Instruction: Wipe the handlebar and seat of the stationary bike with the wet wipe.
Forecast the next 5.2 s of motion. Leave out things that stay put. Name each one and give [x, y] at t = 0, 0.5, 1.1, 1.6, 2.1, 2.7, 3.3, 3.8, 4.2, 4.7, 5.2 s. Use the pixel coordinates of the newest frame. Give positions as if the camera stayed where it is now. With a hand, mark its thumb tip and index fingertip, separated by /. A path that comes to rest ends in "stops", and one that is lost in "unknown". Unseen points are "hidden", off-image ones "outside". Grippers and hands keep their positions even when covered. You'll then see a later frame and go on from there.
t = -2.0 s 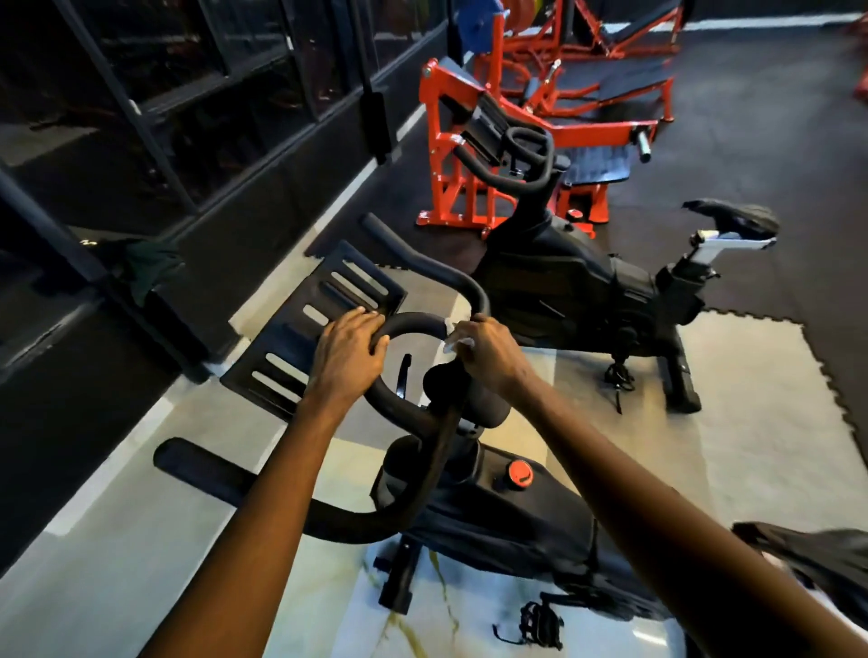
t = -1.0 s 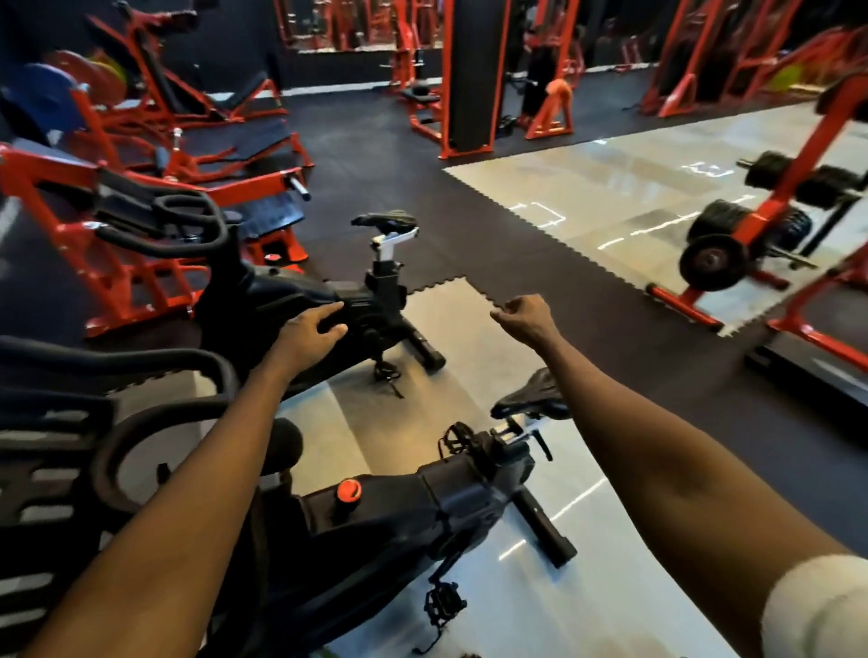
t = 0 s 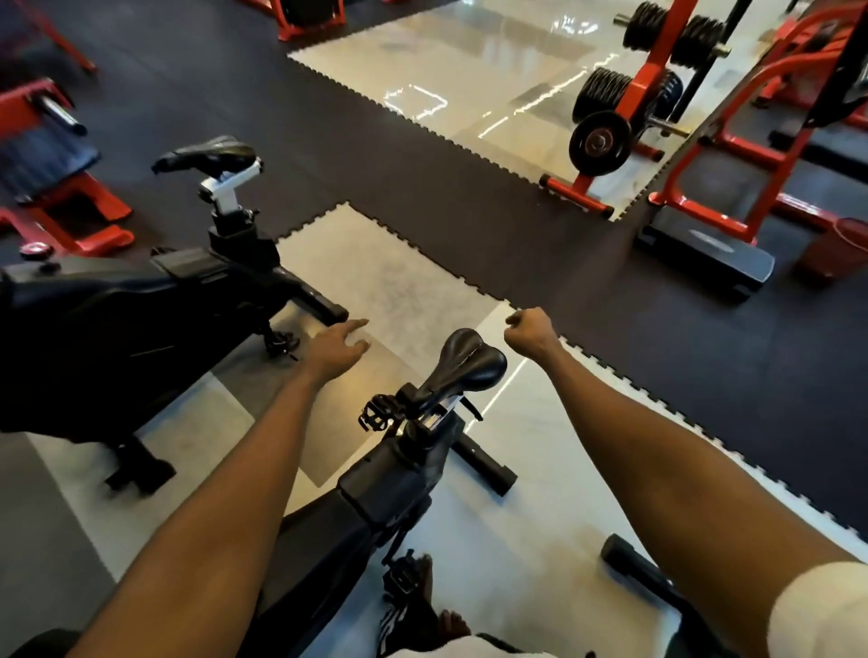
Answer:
small crumpled white wet wipe: [454, 347] [472, 351] [451, 363] [429, 379] [426, 394] [451, 380] [478, 368] [481, 378] [506, 371] [494, 355] [481, 351]
left hand: [370, 347]/[368, 327] [418, 395]/[416, 388] [403, 403]/[407, 401] [374, 405]/[379, 409] [396, 393]/[403, 391] [410, 398]/[412, 387] [440, 388]/[432, 376] [450, 381]/[444, 373] [452, 379]/[434, 369] stops
right hand: [510, 339]/[510, 329] [477, 353]/[473, 354] [451, 363]/[451, 363] [425, 381]/[423, 378] [432, 402]/[430, 396] [448, 380]/[451, 382] [479, 377]/[478, 376] [483, 378]/[485, 375] [508, 371]/[508, 368] [499, 353]/[495, 349] [481, 352]/[475, 348]

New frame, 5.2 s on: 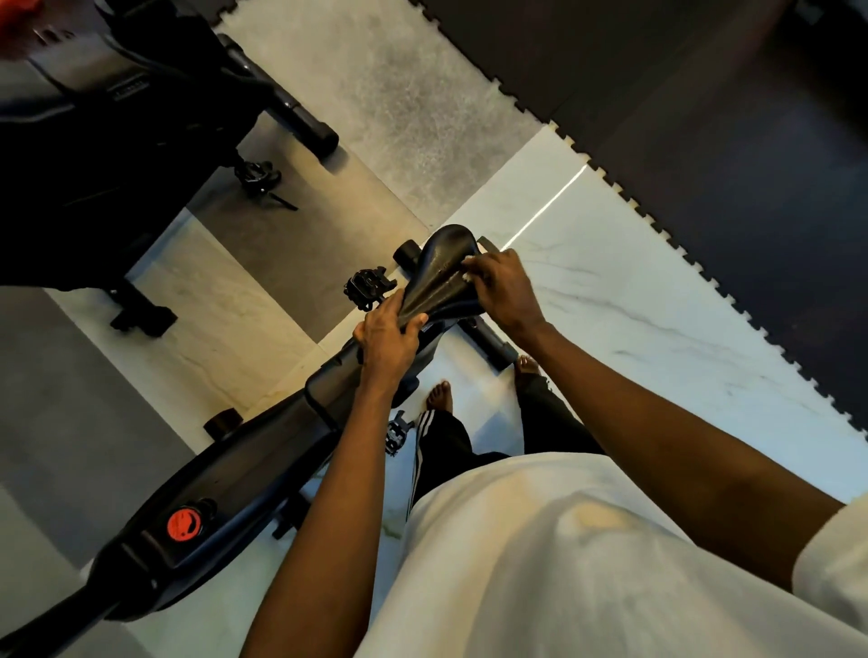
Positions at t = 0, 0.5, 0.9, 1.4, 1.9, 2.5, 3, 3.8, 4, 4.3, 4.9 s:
small crumpled white wet wipe: [469, 275] [489, 265] [491, 272] [458, 275] [462, 263] [494, 262] [456, 271] [431, 294] [436, 255] [431, 268] [457, 227]
left hand: [421, 314]/[400, 289] [419, 316]/[401, 290] [419, 316]/[400, 290] [423, 322]/[372, 323] [463, 305]/[431, 326] [474, 299]/[456, 310] [477, 295]/[444, 319] [474, 289]/[454, 315] [476, 285]/[453, 315] stops
right hand: [468, 278]/[461, 270] [500, 278]/[491, 270] [499, 284]/[491, 277] [467, 285]/[451, 268] [495, 271]/[480, 270] [503, 263]/[497, 258] [468, 264]/[457, 270] [440, 277]/[433, 290] [447, 241]/[441, 251] [435, 259]/[420, 272] [457, 218]/[459, 223]

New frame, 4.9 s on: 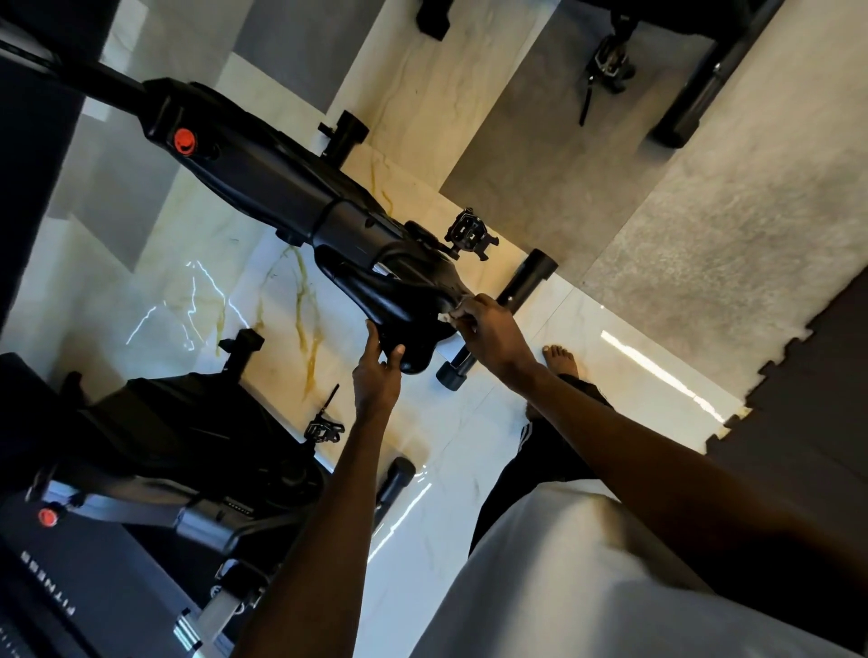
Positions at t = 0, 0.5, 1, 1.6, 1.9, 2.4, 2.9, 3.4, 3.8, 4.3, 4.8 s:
small crumpled white wet wipe: [446, 317] [427, 309] [488, 258] outside hidden hidden hidden hidden outside outside outside
left hand: [399, 346]/[369, 322] [397, 356]/[368, 325] [365, 327]/[348, 306] [139, 47]/outside outside unknown
right hand: [454, 317]/[456, 319] [435, 314]/[435, 311] [500, 264]/[483, 258] outside unknown

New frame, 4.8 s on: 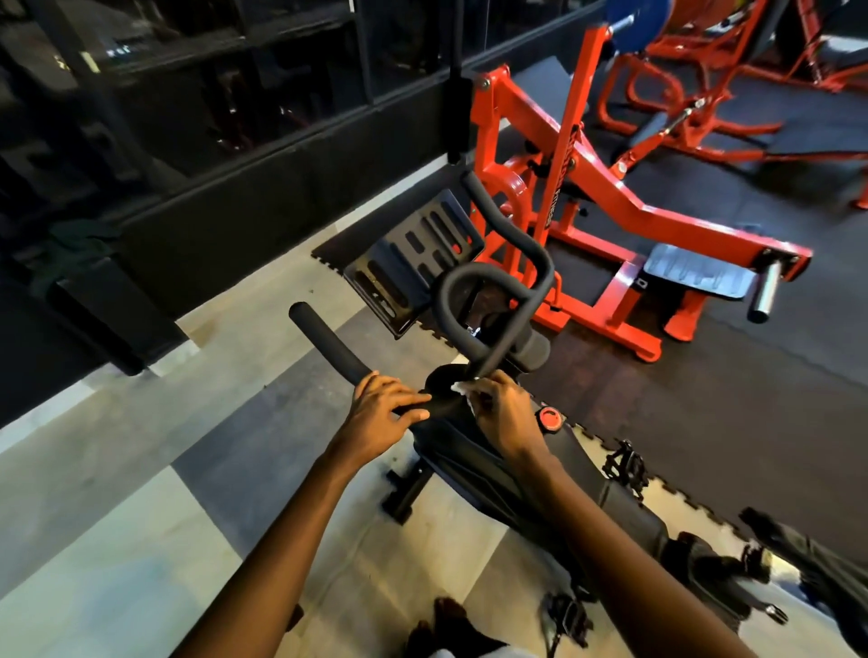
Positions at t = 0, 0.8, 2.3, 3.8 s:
small crumpled white wet wipe: [464, 388] [457, 399] [467, 364] [433, 402]
left hand: [423, 410]/[426, 393] [424, 409]/[428, 392] [391, 407]/[405, 387] [358, 376]/[366, 362]
right hand: [471, 398]/[457, 386] [461, 406]/[452, 390] [469, 378]/[469, 371] [428, 419]/[435, 405]

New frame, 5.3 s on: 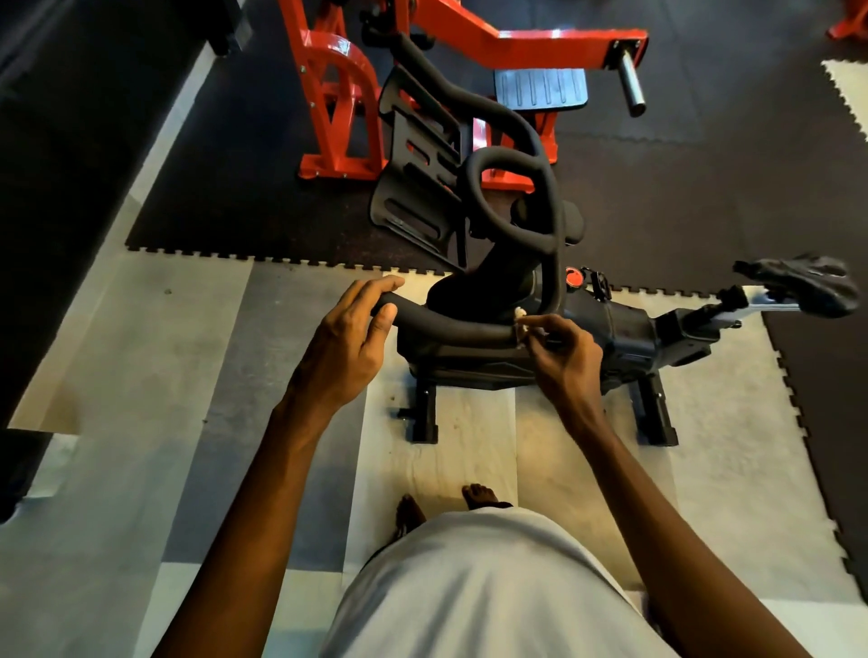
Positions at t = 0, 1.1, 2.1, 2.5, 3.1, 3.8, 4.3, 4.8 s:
small crumpled white wet wipe: [521, 323] [496, 333] [404, 302] [399, 310] [508, 318] [546, 312] [556, 294] [556, 265]
left hand: [382, 304]/[391, 278] [372, 297]/[371, 271] [335, 277]/[347, 264] [352, 282]/[374, 275] [439, 329]/[450, 300] [518, 344]/[512, 318] [529, 339]/[518, 317] [555, 319]/[537, 284]
right hand: [519, 340]/[517, 323] [508, 348]/[501, 320] [403, 311]/[404, 291] [393, 329]/[398, 307] [511, 330]/[514, 313] [558, 325]/[560, 308] [568, 308]/[566, 291] [568, 272]/[565, 259]

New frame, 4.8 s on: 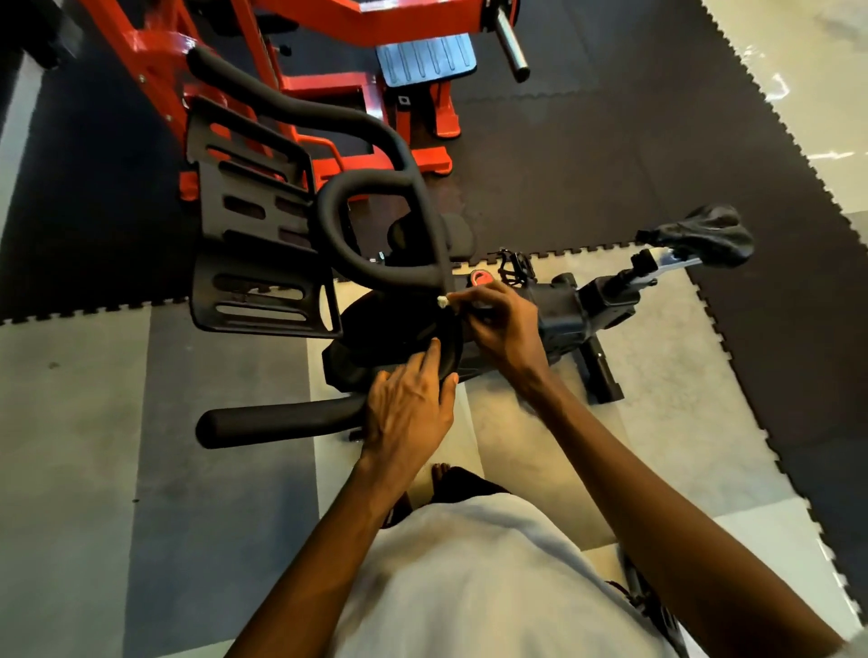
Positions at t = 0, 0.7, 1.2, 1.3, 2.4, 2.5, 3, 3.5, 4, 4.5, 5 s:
small crumpled white wet wipe: [445, 301] [428, 240] [396, 270] [406, 273] [355, 257] [378, 263] [352, 232] [336, 208] [362, 170] [416, 168] [436, 191]
left hand: [453, 366]/[429, 327] [460, 311]/[423, 293] [463, 325]/[427, 314] [462, 323]/[424, 314] [440, 288]/[392, 296] [436, 282]/[386, 285] [423, 274]/[371, 282] [400, 251]/[347, 250] [406, 253]/[354, 255] [432, 252]/[374, 260] [449, 257]/[386, 270]
right hand: [458, 306]/[452, 292] [449, 245]/[436, 238] [409, 271]/[394, 271] [418, 273]/[404, 275] [368, 254]/[352, 264] [384, 260]/[370, 269] [359, 238]/[342, 238] [340, 216]/[320, 215] [363, 179]/[346, 179] [421, 174]/[407, 174] [438, 200]/[425, 201]

